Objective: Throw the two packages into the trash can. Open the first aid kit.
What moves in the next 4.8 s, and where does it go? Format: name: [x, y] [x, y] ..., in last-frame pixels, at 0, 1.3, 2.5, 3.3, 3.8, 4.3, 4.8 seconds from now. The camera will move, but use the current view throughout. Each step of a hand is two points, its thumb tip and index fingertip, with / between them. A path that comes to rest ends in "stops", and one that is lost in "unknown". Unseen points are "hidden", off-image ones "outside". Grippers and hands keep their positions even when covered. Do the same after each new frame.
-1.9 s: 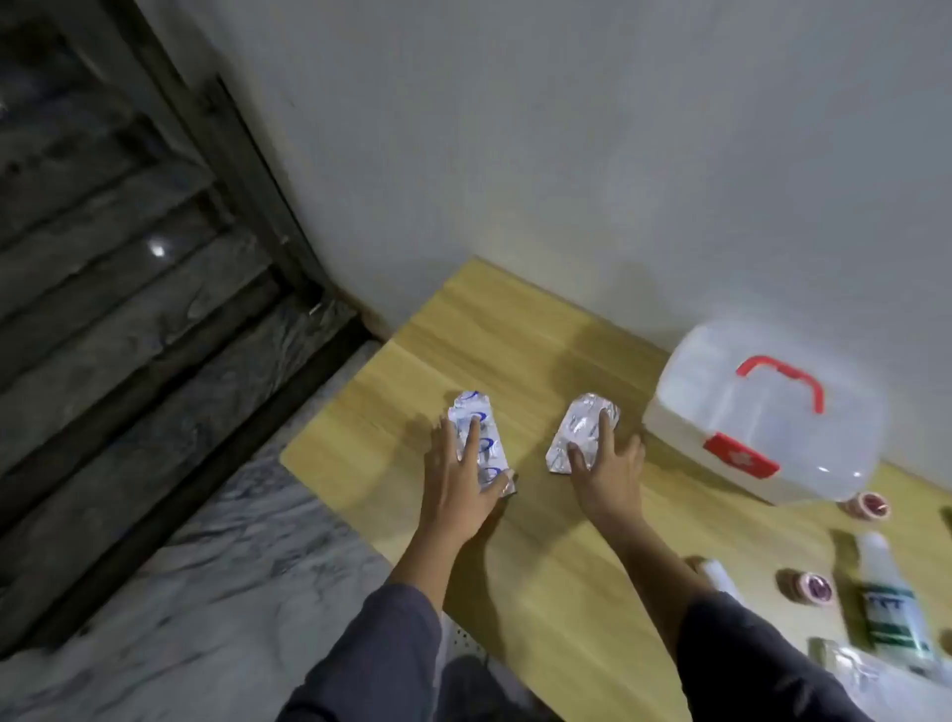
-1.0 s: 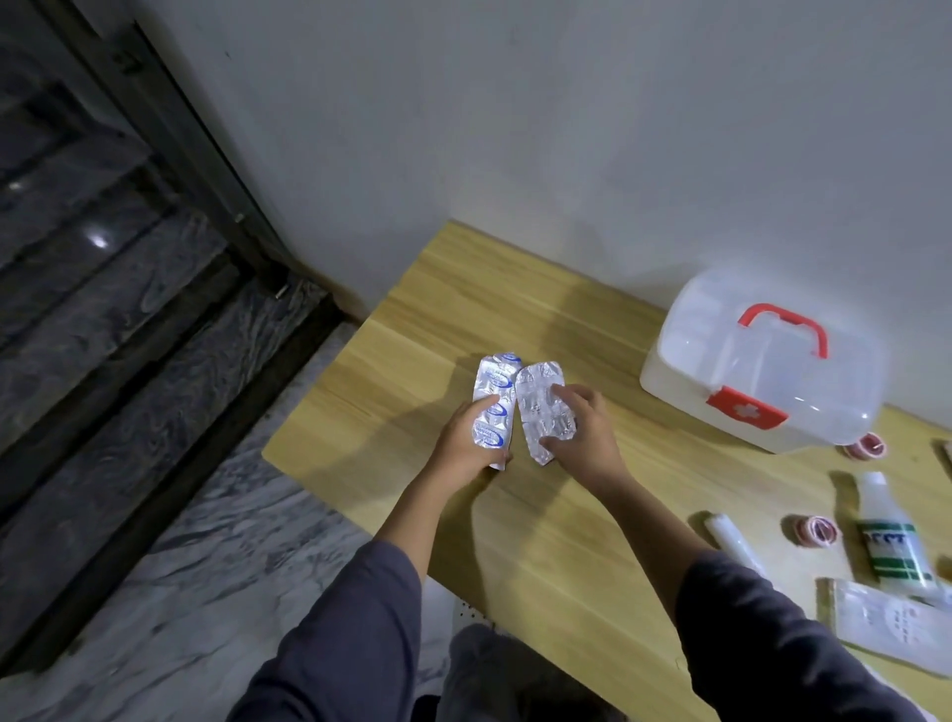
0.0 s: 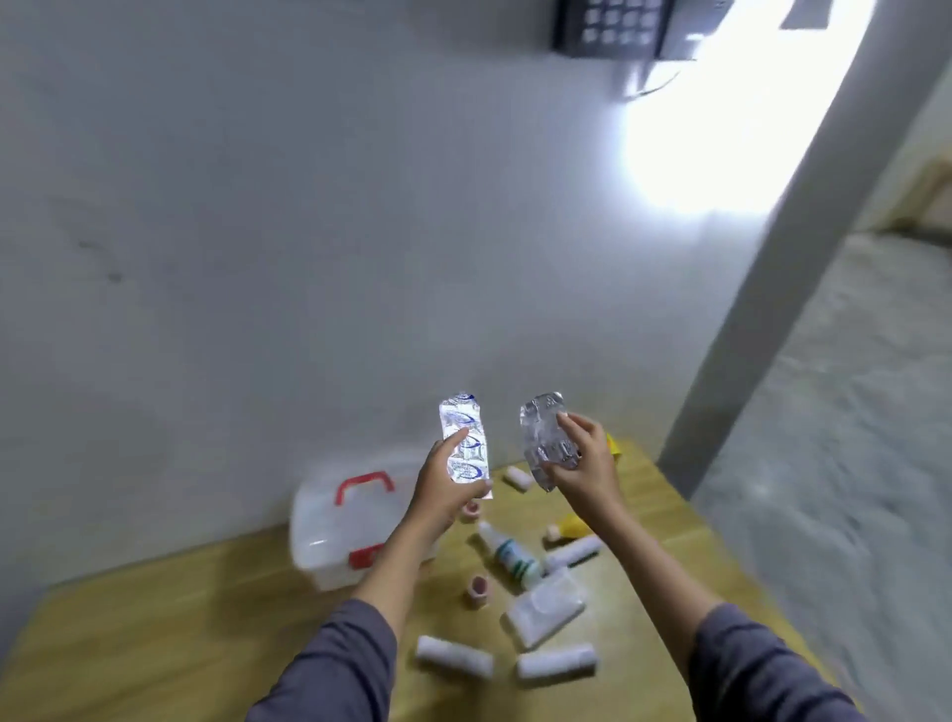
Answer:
blue-printed foil package: [466, 444] outside hidden hidden hidden hidden hidden
plain silver foil package: [547, 438] outside hidden hidden hidden hidden hidden
first aid kit lid with red handle: [357, 508] [357, 508] [357, 508] [357, 508] [357, 508] [367, 540] [363, 554]
left hand: [490, 492]/[469, 434] outside outside [484, 527]/[460, 470] [342, 592]/[301, 514] [354, 572]/[302, 517] [368, 576]/[274, 533]
right hand: [548, 468]/[557, 420] outside outside [546, 522]/[540, 483] [390, 567]/[379, 509] [382, 584]/[368, 538] [380, 559]/[369, 543]

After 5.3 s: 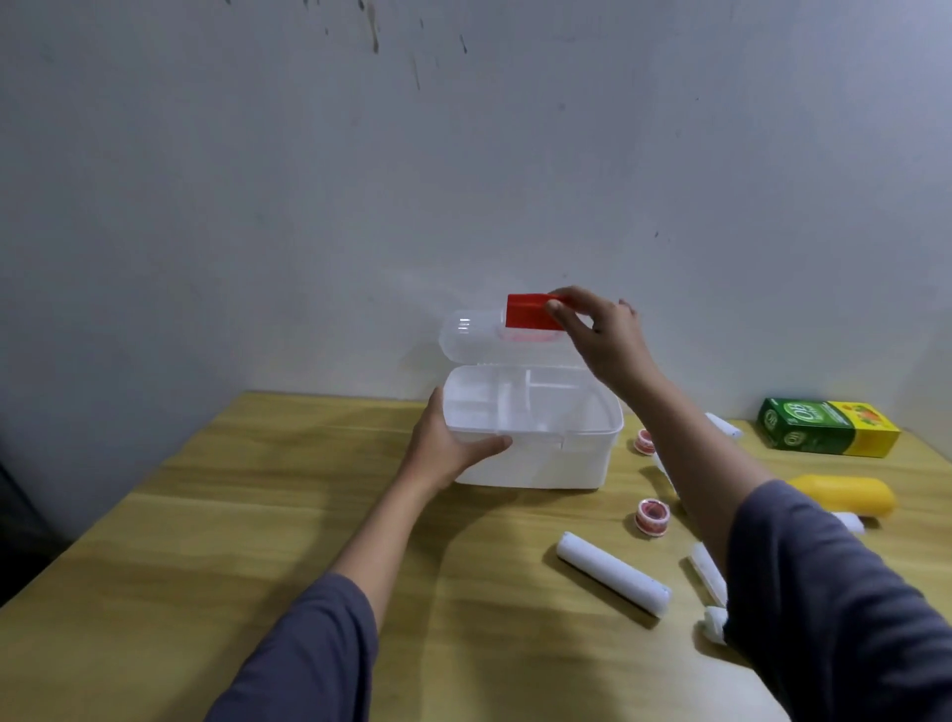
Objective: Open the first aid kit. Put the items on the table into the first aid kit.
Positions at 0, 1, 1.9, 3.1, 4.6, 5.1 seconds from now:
first aid kit lid with red handle: [521, 333] [533, 316] stops
green and yellow carton: [829, 427] [829, 427] [836, 425] [757, 430] [565, 416] [551, 421]
right hand: [553, 296]/[545, 300] [611, 319]/[606, 306] [781, 409]/[793, 401] [723, 447]/[763, 438] [571, 426]/[560, 392] [560, 440]/[550, 403]

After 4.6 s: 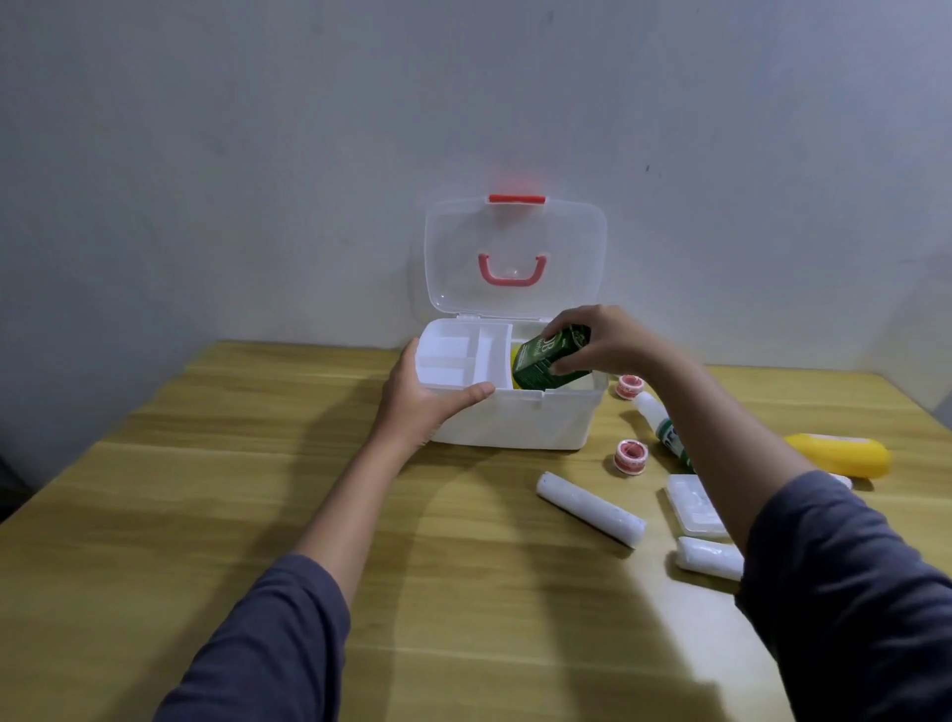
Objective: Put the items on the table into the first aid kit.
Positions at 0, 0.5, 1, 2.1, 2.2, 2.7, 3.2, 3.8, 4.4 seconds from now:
green and yellow carton: [547, 359] [533, 365] [529, 372] [528, 375] [528, 375] [528, 375] [528, 375] [528, 375] hidden
flat clear plastic case: [696, 505] [696, 505] [696, 505] [696, 505] [696, 505] [696, 505] [705, 498] [557, 350] [538, 361]
right hand: [553, 369]/[543, 335] [542, 384]/[533, 347] [550, 383]/[541, 367] [560, 370]/[551, 358] [581, 366]/[569, 350] [706, 428]/[701, 405] [696, 527]/[671, 456] [544, 372]/[538, 324] [550, 386]/[529, 345]

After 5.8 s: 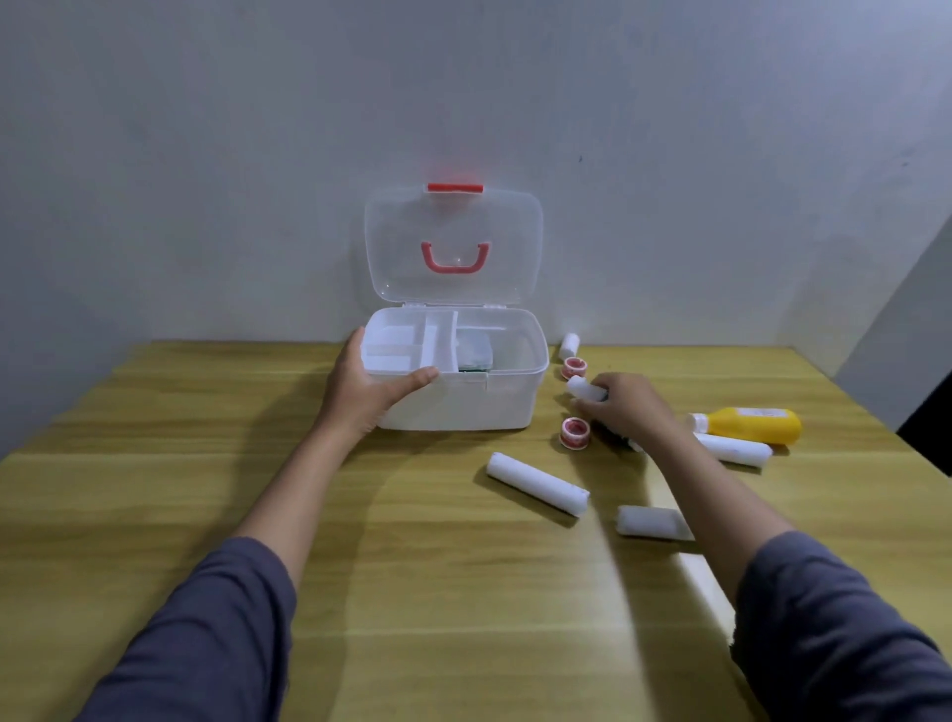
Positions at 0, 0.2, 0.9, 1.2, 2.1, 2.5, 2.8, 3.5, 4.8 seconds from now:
white bottle with green label: [607, 405] [613, 399] [493, 342] [473, 357] stops
yellow bottle with white cap: [747, 426] [747, 426] [747, 426] [747, 426] [756, 416] [701, 381] [634, 309] [505, 359] [515, 358]
long white bandage roll: [660, 523] [660, 523] [660, 523] [660, 523] [660, 523] [660, 523] [660, 523] [660, 523] [747, 476]
long white bandage roll: [732, 450] [732, 450] [732, 450] [732, 450] [732, 450] [732, 450] [732, 450] [732, 450] [714, 442]
left hand: [436, 370]/[397, 330] [438, 369]/[396, 333] [439, 371]/[396, 332] [439, 371]/[394, 332] [440, 371]/[392, 326] [441, 367]/[384, 327] stops
right hand: [572, 399]/[591, 405] [581, 384]/[594, 395] [477, 327]/[497, 318] [459, 360]/[473, 342] [689, 412]/[687, 408] [673, 374]/[673, 362] [662, 276]/[664, 258] [509, 341]/[500, 327] [646, 426]/[672, 425]

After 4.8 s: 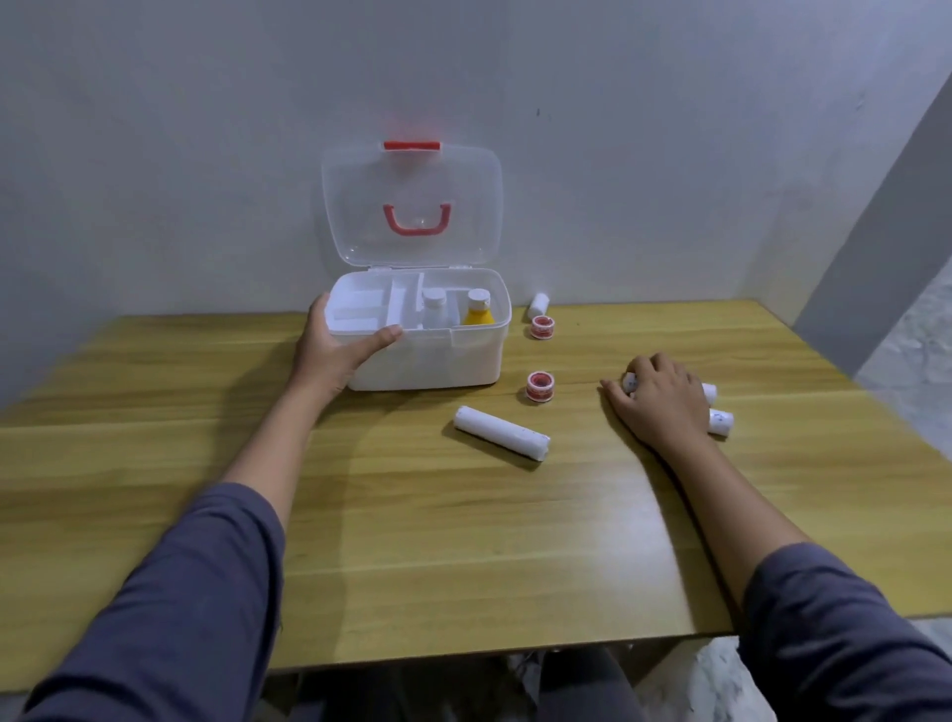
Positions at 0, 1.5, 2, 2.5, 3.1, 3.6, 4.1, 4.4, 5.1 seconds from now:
long white bandage roll: [501, 433] [501, 433] [501, 433] [501, 433] [604, 420] [589, 333] [549, 304] [546, 304] [552, 264]
long white bandage roll: [702, 418] [493, 273] [504, 305] hidden hidden hidden hidden hidden hidden
long white bandage roll: [669, 387] [489, 271] [498, 296] hidden hidden hidden hidden hidden hidden
short white bandage roll: [537, 305] [537, 305] [537, 305] [537, 305] [537, 305] [537, 305] [531, 300] [530, 303] [535, 264]
right hand: [609, 377]/[635, 376] [487, 236]/[482, 257] [491, 283]/[483, 282] [489, 398]/[487, 384] [607, 433]/[596, 394] [592, 337]/[596, 326] [523, 299]/[561, 304] [531, 303]/[551, 305] [530, 266]/[550, 254]

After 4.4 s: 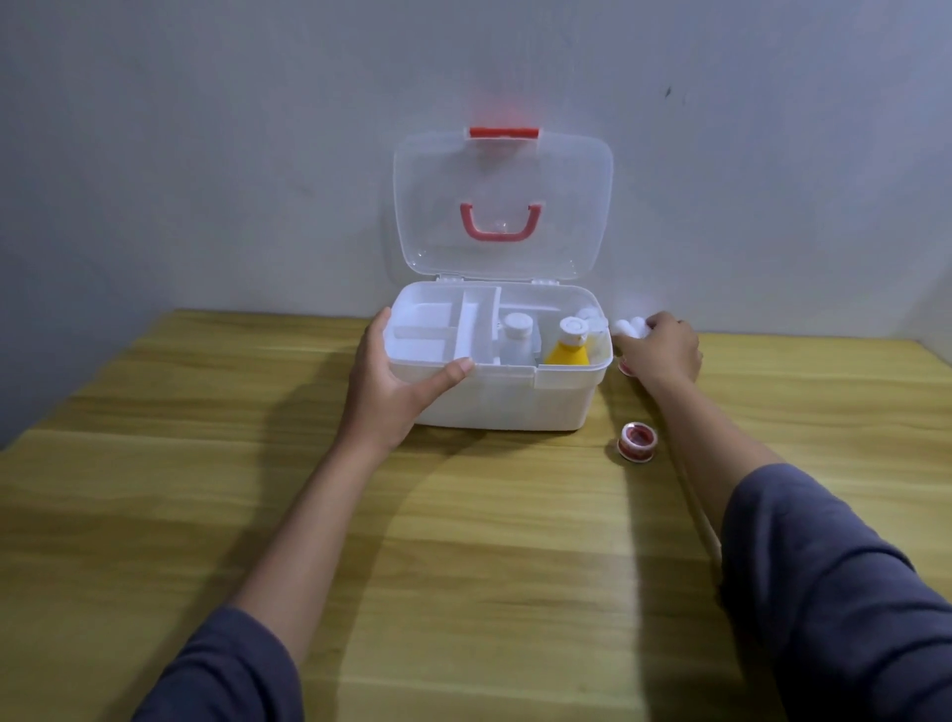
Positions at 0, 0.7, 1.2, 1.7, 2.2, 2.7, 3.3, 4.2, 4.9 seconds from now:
long white bandage roll: [641, 330] [665, 288] [440, 311] [424, 324] [473, 322] [479, 329] stops
short white bandage roll: [625, 329] [645, 288] [421, 329] [418, 350] stops
red and white tape roll: [637, 441] [637, 441] [637, 441] [637, 441] [637, 441] [637, 441] [637, 441] [630, 422] [657, 313]
red and white tape roll: [626, 368] [626, 368] hidden hidden hidden hidden hidden [643, 379] [641, 305]
left hand: [473, 366]/[396, 306] [474, 362]/[402, 304] [476, 364]/[413, 307] [469, 368]/[416, 316] [470, 359]/[399, 303] stops
right hand: [624, 329]/[647, 330] [636, 289]/[661, 273] [425, 346]/[420, 296] [435, 328]/[416, 304] [452, 299]/[466, 289] [476, 300]/[487, 304] [469, 325]/[475, 305] [602, 410]/[644, 363] [630, 299]/[638, 280]

